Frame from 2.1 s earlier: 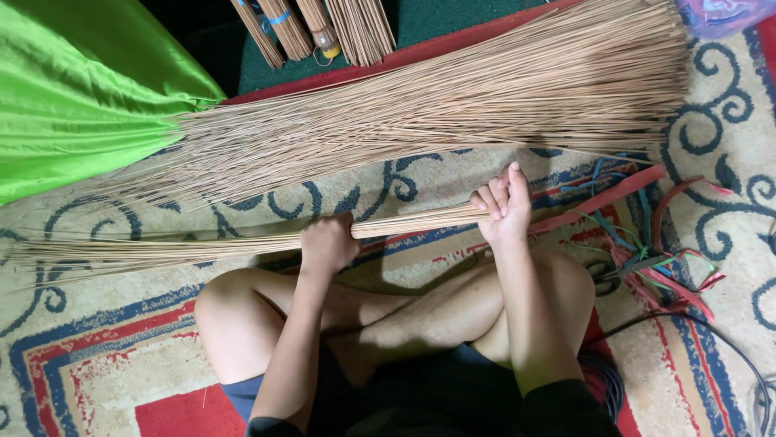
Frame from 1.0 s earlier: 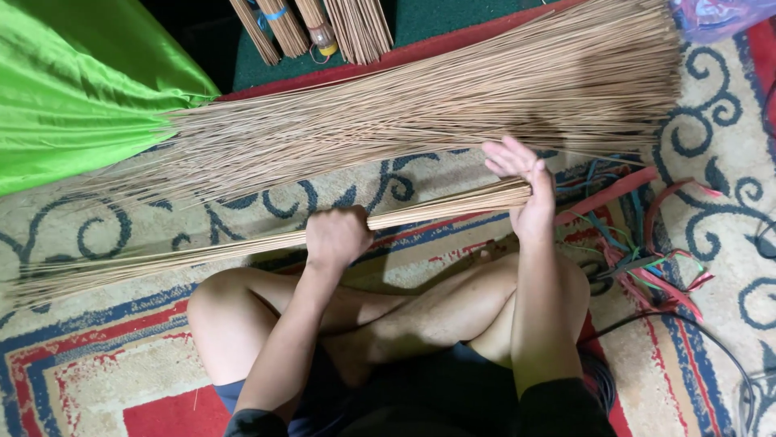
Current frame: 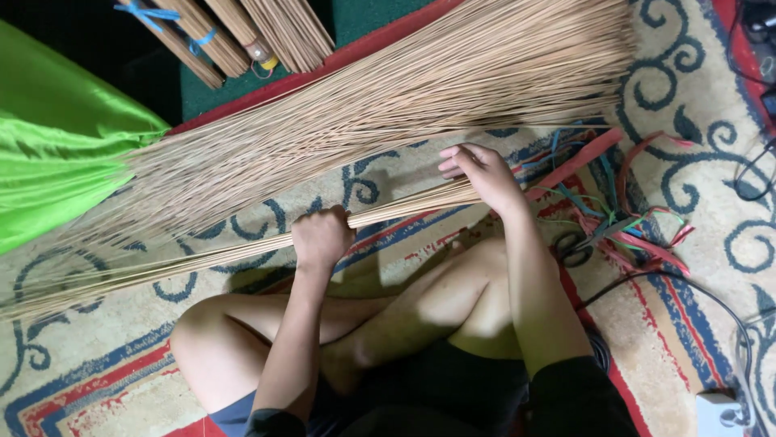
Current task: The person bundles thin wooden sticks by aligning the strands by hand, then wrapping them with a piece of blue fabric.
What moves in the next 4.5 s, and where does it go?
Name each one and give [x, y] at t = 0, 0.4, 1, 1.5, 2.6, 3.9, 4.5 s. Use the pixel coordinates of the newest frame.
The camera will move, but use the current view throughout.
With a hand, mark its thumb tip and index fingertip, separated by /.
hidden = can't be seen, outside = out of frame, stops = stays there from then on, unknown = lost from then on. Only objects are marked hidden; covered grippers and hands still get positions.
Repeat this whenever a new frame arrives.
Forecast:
small bundle of thin wooden sticks: [261, 248] [300, 226] [343, 214] [336, 218] [239, 267] [225, 273] [219, 275]
blue fabric strip: [531, 158] [531, 158] [558, 148] [570, 150] [457, 147] [366, 234] [374, 239]
left hand: [348, 228]/[338, 231] [379, 213]/[368, 217] [412, 206]/[398, 207] [409, 211]/[393, 212] [339, 229]/[338, 238] [322, 245]/[320, 252] [317, 244]/[318, 248]
right hand: [457, 152]/[443, 151] [510, 134]/[497, 129] [546, 170]/[556, 151] [565, 139]/[570, 136] [454, 145]/[444, 138] [356, 218]/[343, 183] [379, 221]/[340, 189]

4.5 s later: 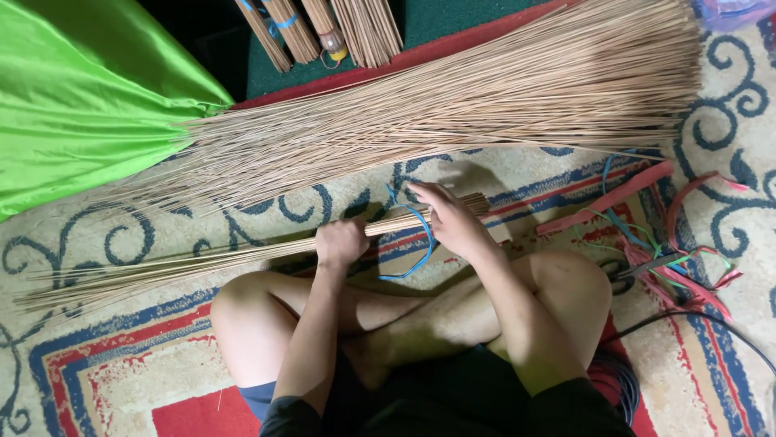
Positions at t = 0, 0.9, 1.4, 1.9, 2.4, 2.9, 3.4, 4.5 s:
blue fabric strip: [429, 235] [430, 244] [433, 230] [416, 234] [397, 232] [392, 235] stops
left hand: [358, 236]/[357, 241] [380, 243]/[374, 243] [373, 235]/[366, 241] [373, 230]/[367, 237] [375, 235]/[371, 234] [379, 235]/[370, 229] [381, 242]/[374, 230] [382, 245]/[375, 227]
right hand: [436, 219]/[405, 182] [415, 245]/[415, 229] [436, 187]/[434, 197] [420, 230]/[402, 209] [402, 240]/[382, 219] [402, 246]/[393, 228] [400, 245]/[395, 227] [405, 248]/[379, 219]

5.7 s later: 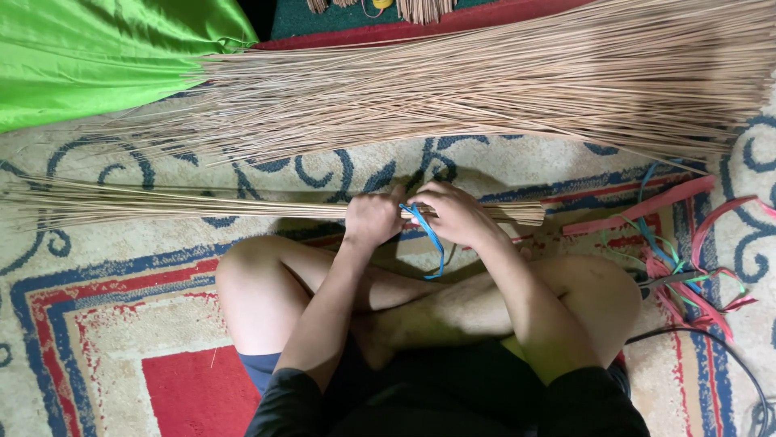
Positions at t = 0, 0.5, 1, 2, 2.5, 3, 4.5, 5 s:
blue fabric strip: [422, 222] [416, 220] [411, 205] [412, 206] [427, 212] [423, 209] [425, 193] [420, 189]
left hand: [402, 223]/[397, 204] [405, 225]/[399, 202] [405, 224]/[409, 201] [399, 213]/[397, 209] [397, 209]/[391, 207] [400, 209]/[397, 207] [407, 214]/[403, 213] [399, 204]/[405, 172]
right hand: [413, 221]/[413, 206] [417, 209]/[419, 201] [426, 209]/[419, 199] [430, 209]/[434, 210] [438, 223]/[428, 218] [431, 213]/[433, 193] [413, 214]/[419, 209] [417, 198]/[418, 196]

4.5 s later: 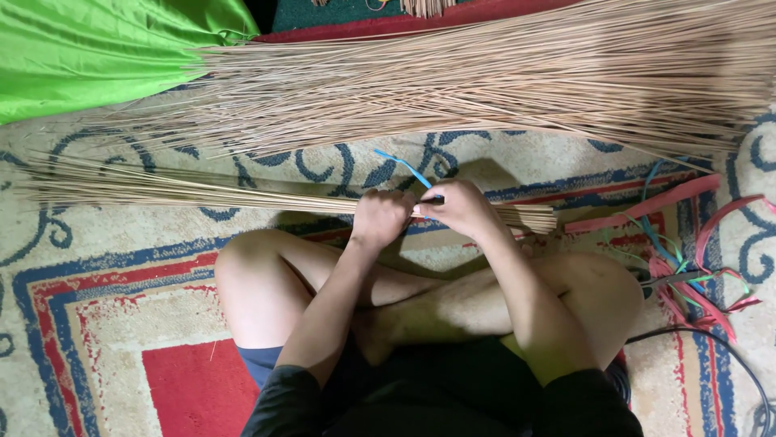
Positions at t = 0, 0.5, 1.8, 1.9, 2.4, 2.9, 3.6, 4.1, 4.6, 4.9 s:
small bundle of thin wooden sticks: [289, 203] [287, 203] [279, 204] [277, 205] [277, 205] [279, 203] [270, 202] stops
left hand: [408, 209]/[404, 208] [401, 200]/[407, 167] [425, 201]/[416, 202] [428, 203]/[418, 204] [428, 203]/[415, 207] [424, 194]/[417, 200] [420, 186]/[413, 195] [417, 180]/[420, 189] [403, 174]/[409, 181] [418, 165]/[418, 174]
right hand: [414, 209]/[420, 204] [418, 193]/[419, 191] [429, 187]/[421, 175] [430, 189]/[432, 162] [428, 185]/[424, 180] [423, 186]/[422, 181] [425, 191]/[425, 193] [430, 186]/[427, 191] [426, 185]/[422, 191] [422, 185]/[418, 194]

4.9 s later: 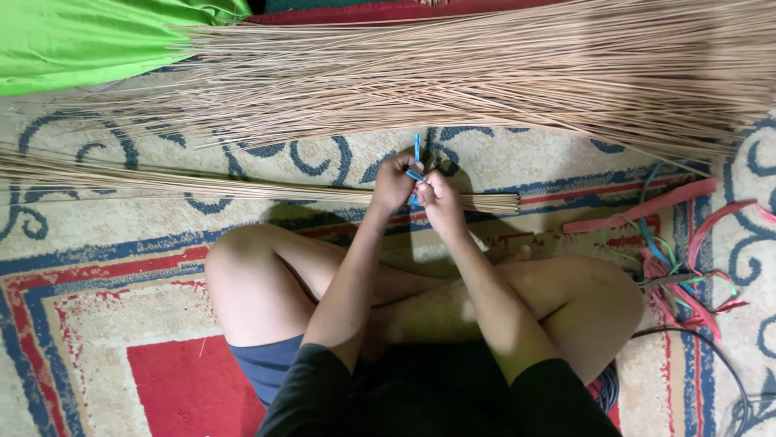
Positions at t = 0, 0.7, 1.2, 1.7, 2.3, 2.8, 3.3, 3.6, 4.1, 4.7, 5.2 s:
left hand: [419, 160]/[418, 169] [411, 153]/[418, 162] [411, 154]/[416, 158] [408, 153]/[413, 164] [414, 153]/[416, 160] [423, 177]/[427, 169] [422, 193]/[416, 186] [418, 195]/[418, 189] stops
right hand: [423, 181]/[418, 190] [431, 181]/[421, 182] [426, 195]/[422, 207] [427, 180]/[426, 181] [418, 186]/[415, 182] [422, 186]/[418, 183] [423, 185]/[422, 184] [418, 184]/[418, 179] [417, 178]/[425, 167] [423, 190]/[418, 185] [422, 195]/[418, 185]

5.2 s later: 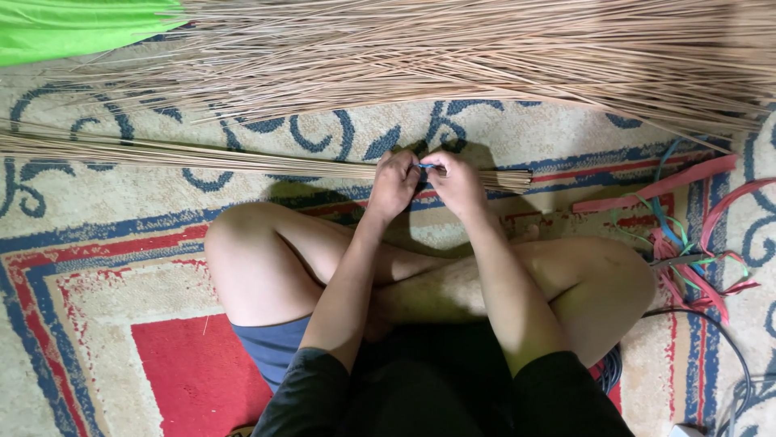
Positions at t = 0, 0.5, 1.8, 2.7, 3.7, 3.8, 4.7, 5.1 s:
small bundle of thin wooden sticks: [267, 164] [265, 163] [265, 169] [270, 178] [274, 172] [274, 171] [268, 170] [261, 194]
blue fabric strip: [424, 168] [426, 163] [423, 174] [427, 167] [420, 176] [421, 177] [427, 175] [425, 198]
left hand: [420, 169]/[418, 168] [420, 169]/[416, 169] [407, 186]/[407, 192] [402, 170]/[416, 192] [393, 173]/[403, 196] [398, 175]/[410, 196] [374, 177]/[368, 170] [370, 199]/[364, 189]
right hand: [427, 172]/[423, 162] [438, 161]/[435, 150] [433, 155]/[438, 155] [428, 146]/[415, 146] [424, 130]/[413, 139] [424, 130]/[413, 133] [480, 181]/[496, 165] [611, 170]/[544, 157]

